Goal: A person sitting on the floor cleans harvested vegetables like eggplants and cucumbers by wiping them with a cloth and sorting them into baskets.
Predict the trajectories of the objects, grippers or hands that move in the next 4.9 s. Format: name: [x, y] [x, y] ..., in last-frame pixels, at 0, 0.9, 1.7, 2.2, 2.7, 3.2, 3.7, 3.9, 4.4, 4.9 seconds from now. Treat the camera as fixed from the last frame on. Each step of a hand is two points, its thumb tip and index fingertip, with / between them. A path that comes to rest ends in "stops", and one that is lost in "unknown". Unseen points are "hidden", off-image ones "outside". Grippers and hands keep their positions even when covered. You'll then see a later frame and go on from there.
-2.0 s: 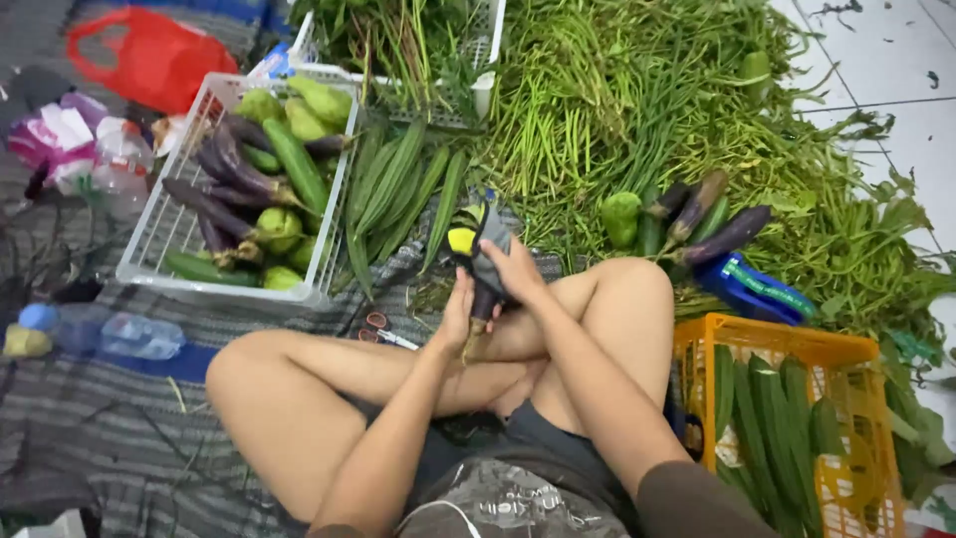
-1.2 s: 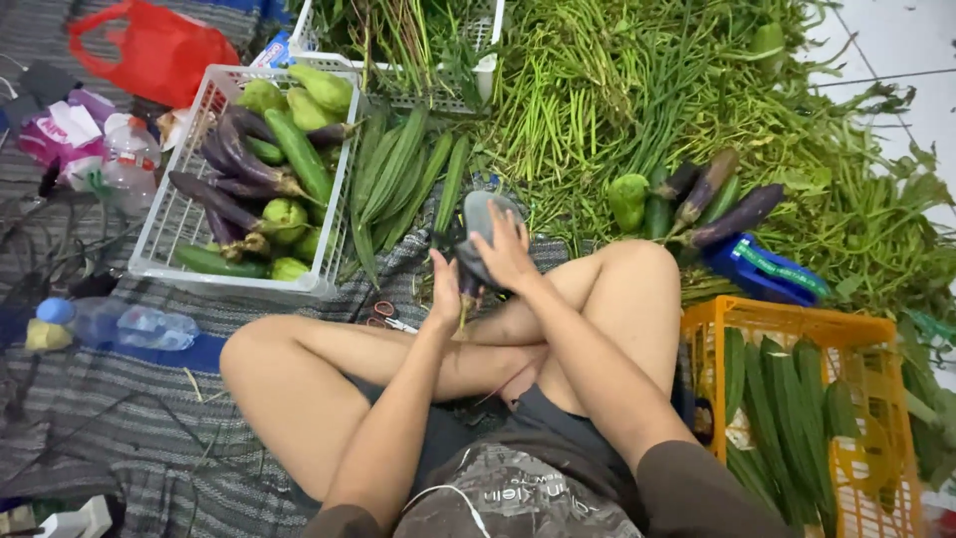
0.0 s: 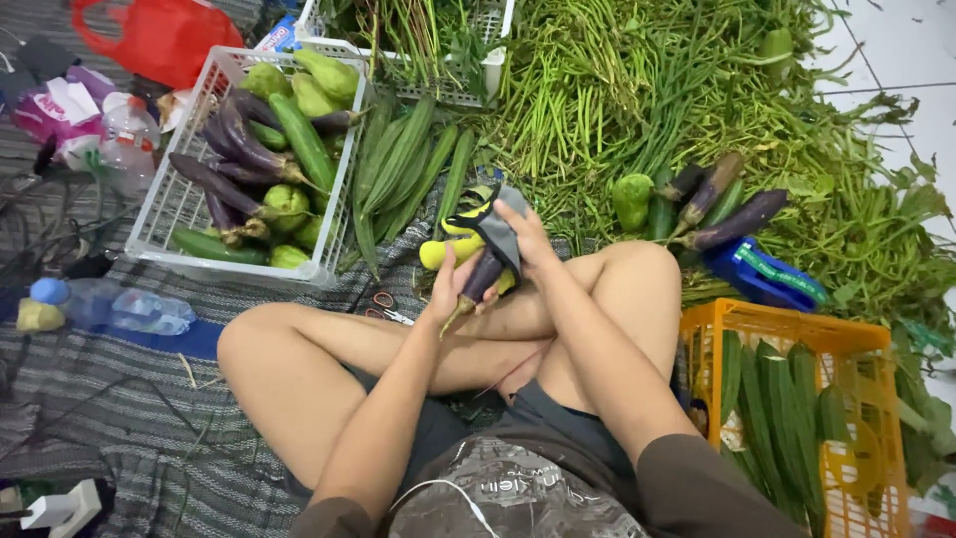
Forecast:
slender dark purple eggplant: [487, 269] [461, 276] [498, 284] [459, 253] [482, 251] [483, 246] [423, 250] [445, 264] [447, 262] [484, 270]
yellow and grey cloth: [476, 230] [465, 240] [481, 246] [450, 215] [468, 224] [465, 227] [439, 260] [450, 242] [457, 227] [489, 241]
left hand: [439, 244]/[500, 246] [451, 264]/[462, 284] [518, 279]/[498, 279] [435, 233]/[454, 258] [468, 250]/[480, 253] [475, 253]/[482, 257] [452, 245]/[471, 243] [472, 256]/[492, 256] [442, 233]/[451, 248] [461, 258]/[487, 282]
right hand: [497, 202]/[501, 198] [458, 240]/[459, 232] [493, 196]/[491, 201] [469, 245]/[454, 216] [459, 230]/[473, 189] [489, 201]/[486, 195] [459, 277]/[418, 271] [456, 263]/[427, 236] [446, 259]/[440, 216] [500, 197]/[510, 235]

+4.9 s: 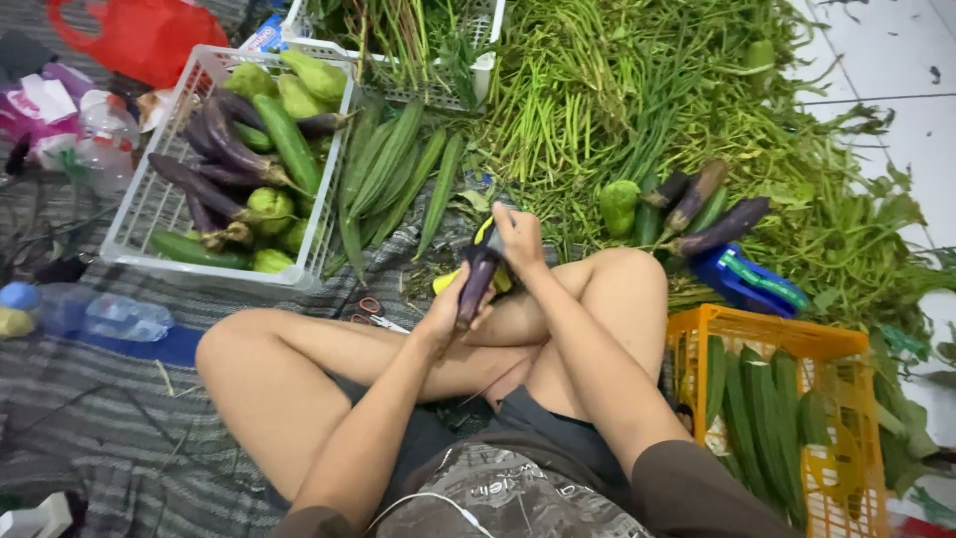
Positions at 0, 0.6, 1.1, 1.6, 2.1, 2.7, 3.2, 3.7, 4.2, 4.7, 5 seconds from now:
slender dark purple eggplant: [480, 275] [475, 273] [451, 269] [464, 278] [456, 285] [457, 260] [469, 279] [468, 271] [471, 285] [476, 275] [454, 264]
yellow and grey cloth: [485, 247] [485, 240] [464, 241] [456, 259] [466, 248] [458, 238] [460, 245] [489, 232] [470, 237] [494, 252] [498, 220]
left hand: [457, 264]/[483, 287] [453, 268]/[478, 294] [423, 252]/[457, 257] [412, 261]/[472, 274] [428, 257]/[470, 282] [406, 245]/[468, 265] [436, 249]/[474, 301] [412, 248]/[473, 272] [447, 255]/[473, 280] [459, 262]/[473, 279] [418, 246]/[448, 242]
right hand: [496, 202]/[506, 241] [484, 208]/[503, 204] [459, 247]/[437, 217] [474, 209]/[474, 212] [455, 262]/[447, 248] [475, 231]/[477, 200] [466, 226]/[469, 219] [497, 206]/[500, 197] [469, 247]/[463, 238] [506, 208]/[506, 238] [466, 247]/[458, 210]

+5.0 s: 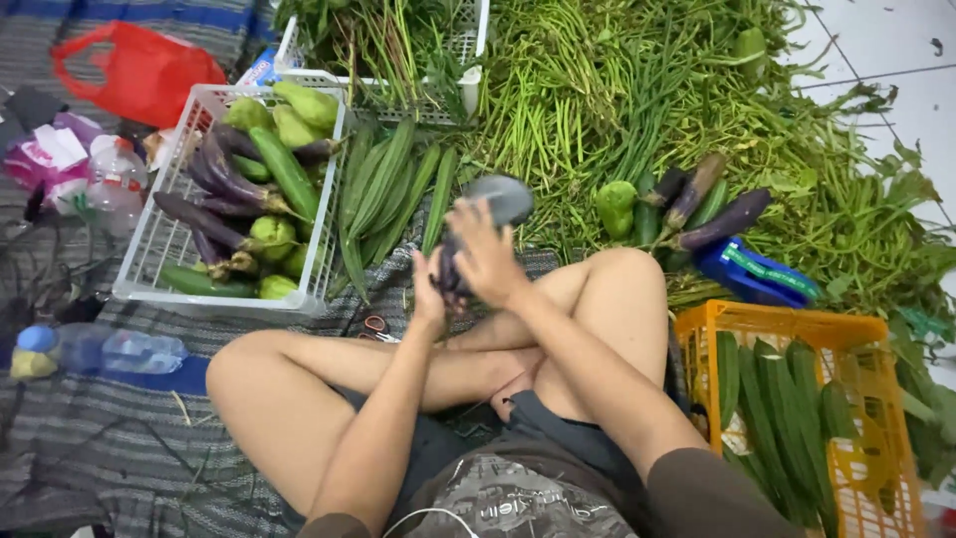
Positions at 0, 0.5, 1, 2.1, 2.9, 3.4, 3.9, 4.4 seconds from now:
slender dark purple eggplant: [450, 265] [433, 273] [481, 264] [468, 258] [489, 256] [413, 234] [440, 223] [426, 220]
yellow and grey cloth: [487, 217] [465, 234] [482, 229] [482, 224] [479, 226] [449, 259] [454, 273] [430, 237]
left hand: [412, 250]/[442, 244] [399, 259]/[429, 238] [470, 276]/[469, 245] [448, 255]/[472, 277] [478, 269]/[492, 265] [404, 239]/[418, 244] [432, 241]/[433, 229] [449, 258]/[439, 234]
right hand: [458, 246]/[447, 210] [434, 277]/[426, 226] [483, 207]/[476, 196] [488, 210]/[476, 177] [501, 188]/[491, 213] [433, 279]/[430, 260] [462, 246]/[444, 245] [431, 285]/[415, 235]

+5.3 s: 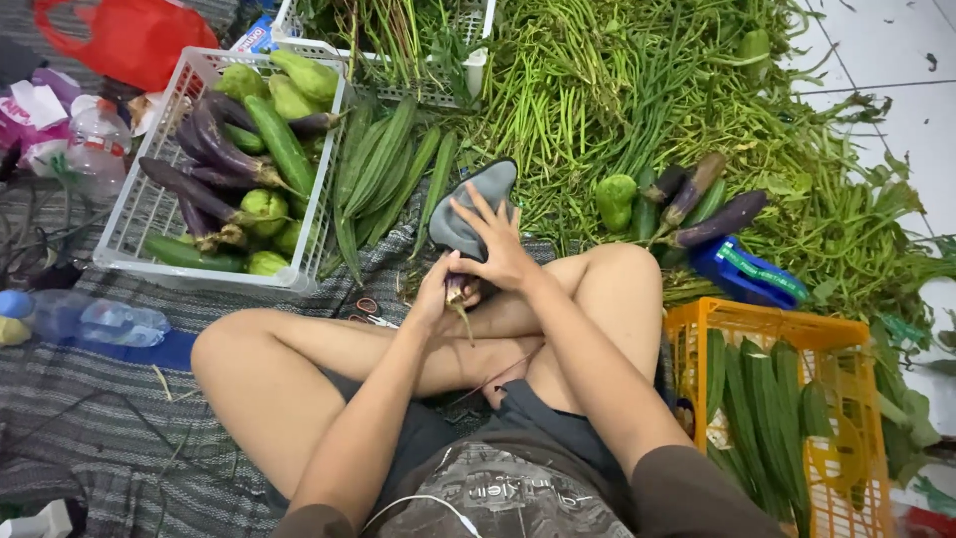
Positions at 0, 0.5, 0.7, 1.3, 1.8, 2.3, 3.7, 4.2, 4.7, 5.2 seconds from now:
slender dark purple eggplant: [457, 266] [440, 268] [467, 263] [477, 252] [426, 231] [544, 202] [741, 190] [723, 192] stops
yellow and grey cloth: [471, 214] [437, 226] [475, 222] [486, 239] [470, 275] [485, 264] [485, 264] [485, 264] [459, 269] [487, 211]
left hand: [453, 253]/[454, 264] [398, 235]/[450, 238] [475, 267]/[475, 258] [483, 279]/[476, 258] [457, 266]/[414, 226] [489, 291]/[496, 282] [484, 304]/[491, 295] [470, 280]/[464, 261] [435, 270]/[437, 233] [464, 272]/[463, 250]
right hand: [444, 270]/[448, 203] [434, 255]/[413, 228] [461, 233]/[451, 226] [515, 199]/[509, 226] [457, 226]/[453, 222] [546, 191]/[539, 198] [697, 203]/[730, 205] [555, 215]/[550, 197] [457, 265]/[452, 245] [528, 175]/[502, 170]

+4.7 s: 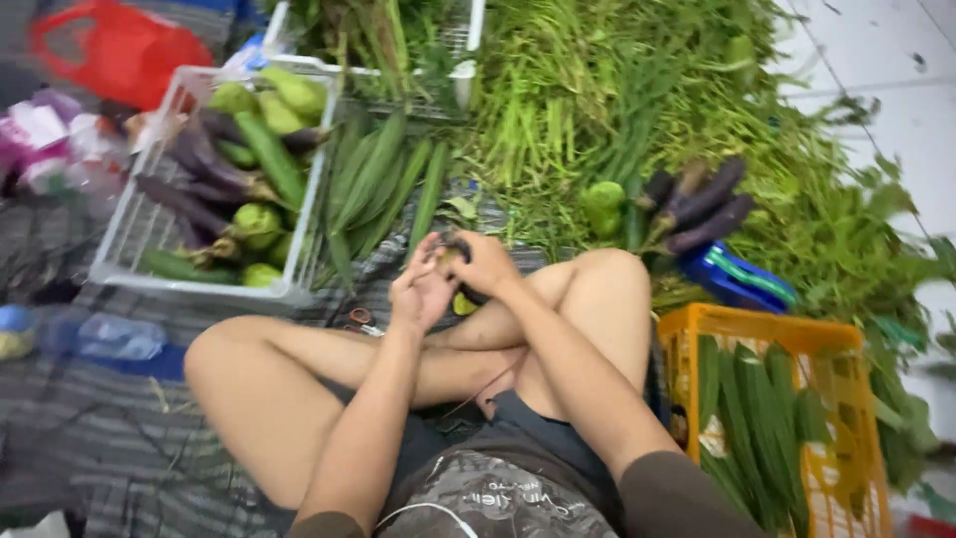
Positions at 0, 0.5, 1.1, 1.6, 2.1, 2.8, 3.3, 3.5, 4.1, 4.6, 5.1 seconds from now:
yellow and grey cloth: [457, 266] [482, 208] [493, 221] [505, 212] [509, 228] [535, 240] [520, 232] [500, 221] [469, 232] [499, 206] [465, 207]
large purple eggplant with pale stem: [214, 161] [214, 161] [214, 161] [214, 161] [214, 161] [231, 159] [254, 153] [325, 152] [499, 246] [468, 223] [454, 236]
left hand: [431, 268]/[433, 232] [462, 269]/[460, 247] [481, 295]/[480, 292] [414, 253]/[415, 243] [228, 195]/[211, 178] [244, 168]/[249, 174] [235, 172]/[288, 157] [339, 186]/[350, 178] [485, 291]/[488, 284] [442, 220]/[456, 239] [439, 218]/[449, 241]
right hand: [454, 262]/[448, 243] [519, 170]/[494, 167] [508, 162]/[504, 177] [531, 157]/[516, 168] [508, 178]/[503, 192] [516, 202]/[528, 209] [520, 212]/[516, 208] [505, 200]/[506, 197] [499, 179]/[489, 182] [494, 175]/[489, 159] [443, 200]/[455, 191]

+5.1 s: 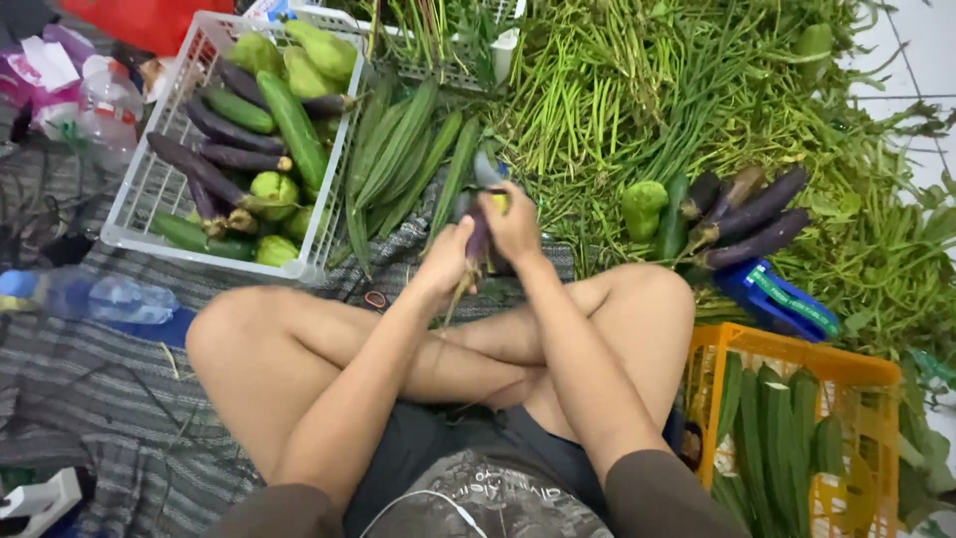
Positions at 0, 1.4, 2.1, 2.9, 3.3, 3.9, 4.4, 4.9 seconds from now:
yellow and grey cloth: [493, 202] [470, 222] [511, 229] [488, 222] [526, 194] [516, 208] [518, 238] [504, 204]
large purple eggplant with pale stem: [478, 233] [450, 246] [486, 248] [468, 210] [488, 245] [491, 244] [493, 228] [488, 244]
left hand: [466, 217]/[473, 242] [436, 220]/[452, 233] [495, 297]/[481, 249] [465, 255]/[464, 241] [459, 252]/[490, 244] [492, 263]/[496, 255] [482, 257]/[486, 240] [501, 255]/[489, 242]
right hand: [473, 197]/[486, 187] [450, 253]/[442, 217] [512, 189]/[526, 183] [461, 261]/[440, 209] [497, 205]/[486, 167] [498, 204]/[492, 196] [544, 191]/[511, 181] [477, 210]/[491, 166]

